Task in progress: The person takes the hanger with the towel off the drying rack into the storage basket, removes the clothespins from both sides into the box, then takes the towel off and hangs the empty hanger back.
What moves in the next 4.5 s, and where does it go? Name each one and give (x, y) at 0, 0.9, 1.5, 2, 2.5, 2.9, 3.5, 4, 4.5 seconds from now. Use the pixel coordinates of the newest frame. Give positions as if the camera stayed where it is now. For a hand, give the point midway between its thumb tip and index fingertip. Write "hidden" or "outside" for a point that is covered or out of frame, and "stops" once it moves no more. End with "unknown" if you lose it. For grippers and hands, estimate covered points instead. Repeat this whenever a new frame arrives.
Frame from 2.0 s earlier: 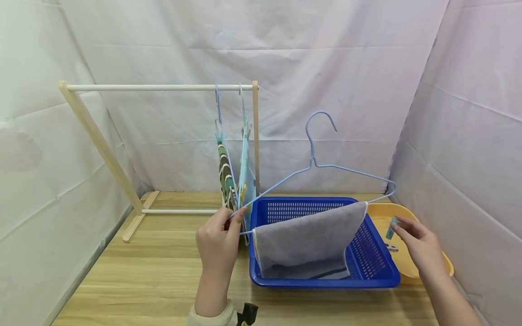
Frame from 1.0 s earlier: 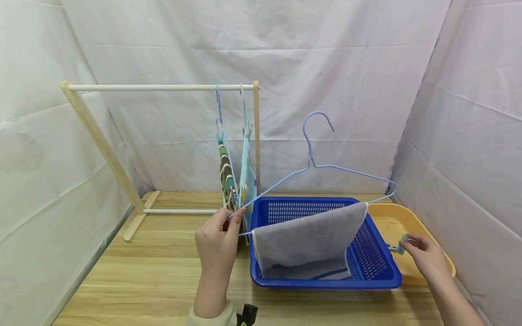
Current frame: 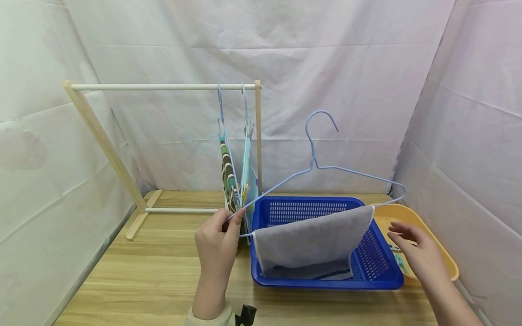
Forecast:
blue wire hanger: (315, 168) (309, 161) (304, 158) (295, 156) (292, 149) (291, 150) (278, 143) (271, 140) (252, 126)
gray rabbit towel: (310, 243) (308, 241) (306, 238) (303, 237) (312, 233) (318, 233) (317, 225) (316, 221) (316, 230)
left hand: (238, 220) (233, 212) (231, 209) (226, 205) (223, 197) (220, 197) (210, 194) (206, 193) (198, 188)
right hand: (393, 228) (367, 226) (361, 221) (364, 223) (375, 229) (379, 233) (382, 238) (377, 244) (376, 246)

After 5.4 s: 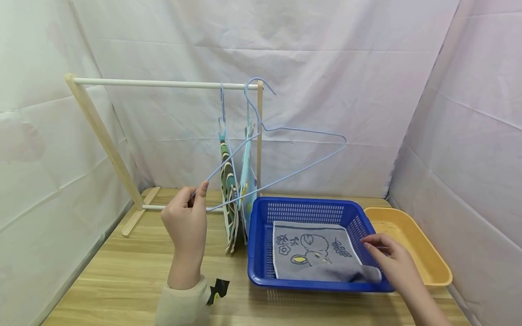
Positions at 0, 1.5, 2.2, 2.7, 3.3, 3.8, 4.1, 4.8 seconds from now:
blue wire hanger: (263, 131) (210, 140) (166, 140) (136, 138) (121, 135) (143, 121) (155, 114) (166, 117)
left hand: (202, 191) (128, 212) (95, 222) (77, 223) (64, 223) (89, 203) (106, 193) (123, 177)
right hand: (365, 243) (346, 232) (334, 226) (329, 224) (316, 221) (310, 217) stops

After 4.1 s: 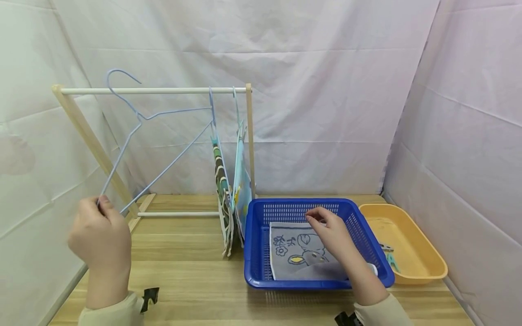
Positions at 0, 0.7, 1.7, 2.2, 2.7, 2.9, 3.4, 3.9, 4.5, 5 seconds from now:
blue wire hanger: (144, 120) (156, 123) (161, 128) stops
left hand: (96, 202) (114, 185) (124, 190) (121, 188) (154, 187) (170, 189) (201, 188) (223, 190) (225, 192) (209, 193)
right hand: (307, 216) (307, 218) (303, 219) (303, 219) (302, 217) (304, 218) (310, 223) (311, 229) (308, 237) (308, 238)

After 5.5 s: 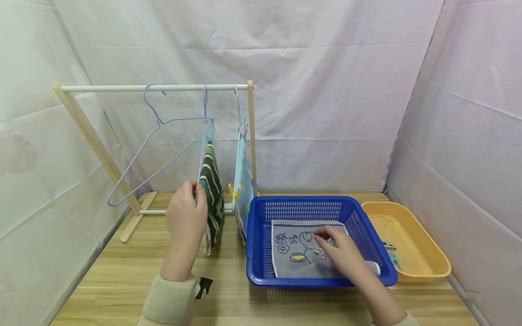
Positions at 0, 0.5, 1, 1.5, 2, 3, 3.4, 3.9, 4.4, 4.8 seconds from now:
blue wire hanger: (206, 120) (200, 120) (196, 121) (199, 119) (195, 116) (187, 106) (179, 110) (163, 123) (155, 128) (144, 132)
green striped towel: (211, 192) (207, 192) (207, 194) (211, 193) (208, 190) (209, 184) (206, 188) (200, 197) (193, 201) (190, 205)
teal clothespin: (210, 137) (208, 137) (210, 139) (219, 134) (219, 131) (218, 119) (218, 119) (215, 126) (211, 127) (211, 128)
gray clothespin: hidden hidden hidden hidden hidden hidden (170, 203) (155, 218) (145, 232) (133, 244)
left hand: (196, 188) (188, 185) (188, 183) (185, 181) (180, 177) (171, 174) (161, 184) (144, 200) (130, 216) (116, 226)
right hand: (314, 237) (314, 238) (314, 237) (310, 234) (309, 230) (309, 226) (311, 226) (313, 227) stops

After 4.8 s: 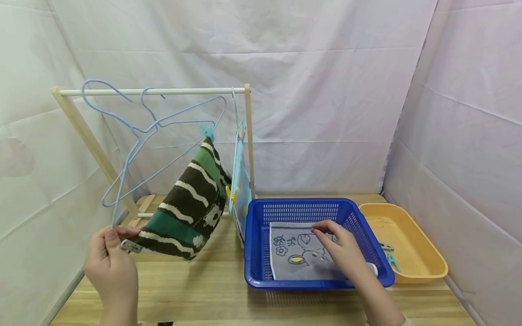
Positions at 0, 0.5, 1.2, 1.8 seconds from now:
blue wire hanger: (141, 135) (136, 137) (167, 138) (209, 136)
green striped towel: (186, 206) (184, 212) (198, 225) (217, 226)
teal clothespin: (208, 130) (210, 133) (239, 144) (274, 150)
gray clothespin: (130, 246) (119, 259) (126, 263) (149, 248)
left hand: (114, 229) (101, 240) (113, 244) (143, 229)
right hand: (313, 230) (319, 226) (324, 220) (329, 214)

